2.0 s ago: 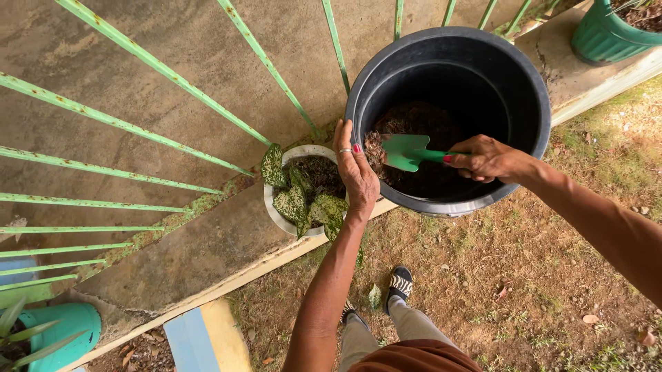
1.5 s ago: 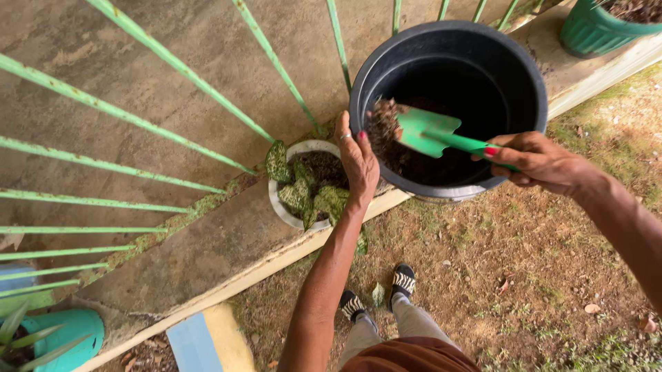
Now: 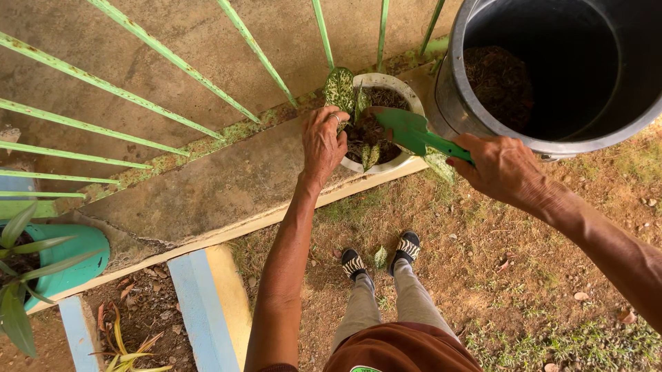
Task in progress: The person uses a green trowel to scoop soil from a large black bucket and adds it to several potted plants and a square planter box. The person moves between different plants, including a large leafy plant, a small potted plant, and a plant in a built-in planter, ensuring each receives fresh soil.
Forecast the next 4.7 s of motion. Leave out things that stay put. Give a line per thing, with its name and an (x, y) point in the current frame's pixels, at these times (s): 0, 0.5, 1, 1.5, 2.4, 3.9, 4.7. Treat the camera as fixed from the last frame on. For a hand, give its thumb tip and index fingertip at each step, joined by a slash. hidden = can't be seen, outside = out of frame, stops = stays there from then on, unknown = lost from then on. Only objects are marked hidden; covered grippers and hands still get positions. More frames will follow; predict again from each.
green trowel: (419, 135) (420, 125) (505, 118) (585, 133) (611, 348) outside outside
large black bucket: (548, 67) (548, 67) (548, 67) (548, 52) (610, 344) outside outside
left hand: (339, 134)/(344, 119) (351, 133)/(354, 119) (418, 76)/(398, 54) (468, 98)/(456, 98) (528, 289)/(520, 269) (641, 21)/outside outside
right hand: (453, 159)/(456, 149) (450, 150)/(459, 141) (539, 174)/(543, 162) (609, 194)/(600, 189) outside outside outside

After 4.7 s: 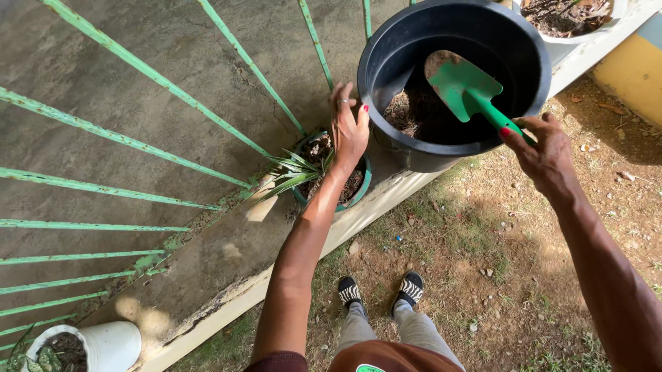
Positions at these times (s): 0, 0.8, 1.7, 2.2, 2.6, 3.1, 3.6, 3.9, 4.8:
green trowel: (476, 97) (402, 184) (397, 170) (387, 174) (397, 190) (388, 206) (389, 184) (378, 170) (374, 198)
left hand: (362, 108)/(351, 88) (346, 186)/(351, 181) (330, 174)/(336, 154) (325, 176)/(329, 168) (343, 200)/(341, 190) (341, 205)/(342, 194) (320, 184)/(317, 163) (330, 169)/(329, 151) (336, 203)/(334, 182)
right hand: (504, 131)/(511, 125) (445, 203)/(435, 194) (419, 191)/(418, 180) (406, 192)/(403, 180) (426, 213)/(418, 197) (430, 226)/(406, 214) (407, 203)/(406, 192) (393, 186)/(393, 175) (415, 223)/(393, 207)

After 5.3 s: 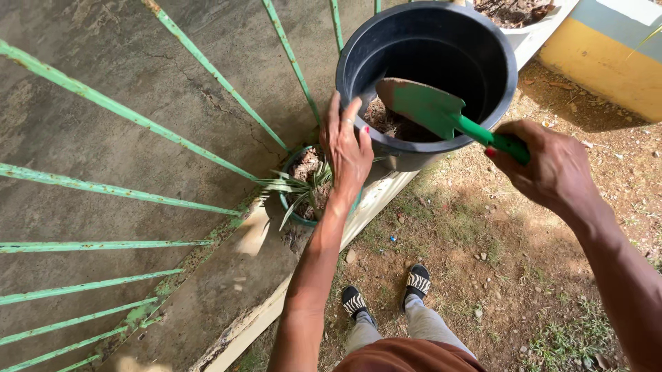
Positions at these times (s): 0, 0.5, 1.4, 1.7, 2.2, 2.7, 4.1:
green trowel: (450, 118) (409, 127) (411, 121) (418, 105) (440, 101) (383, 165) (398, 120)
large black bucket: (425, 83) (426, 80) (441, 74) (434, 73) (437, 65) (435, 54) (414, 77)
left hand: (361, 131)/(350, 106) (367, 139)/(333, 114) (375, 124)/(344, 106) (364, 116)/(339, 98) (360, 111)/(342, 94) (303, 167)/(309, 156) (366, 128)/(323, 108)
right hand: (487, 155)/(497, 144) (421, 124)/(429, 130) (442, 126)/(438, 128) (456, 112)/(450, 119) (500, 115)/(484, 114) (431, 170)/(428, 177) (407, 118)/(413, 121)

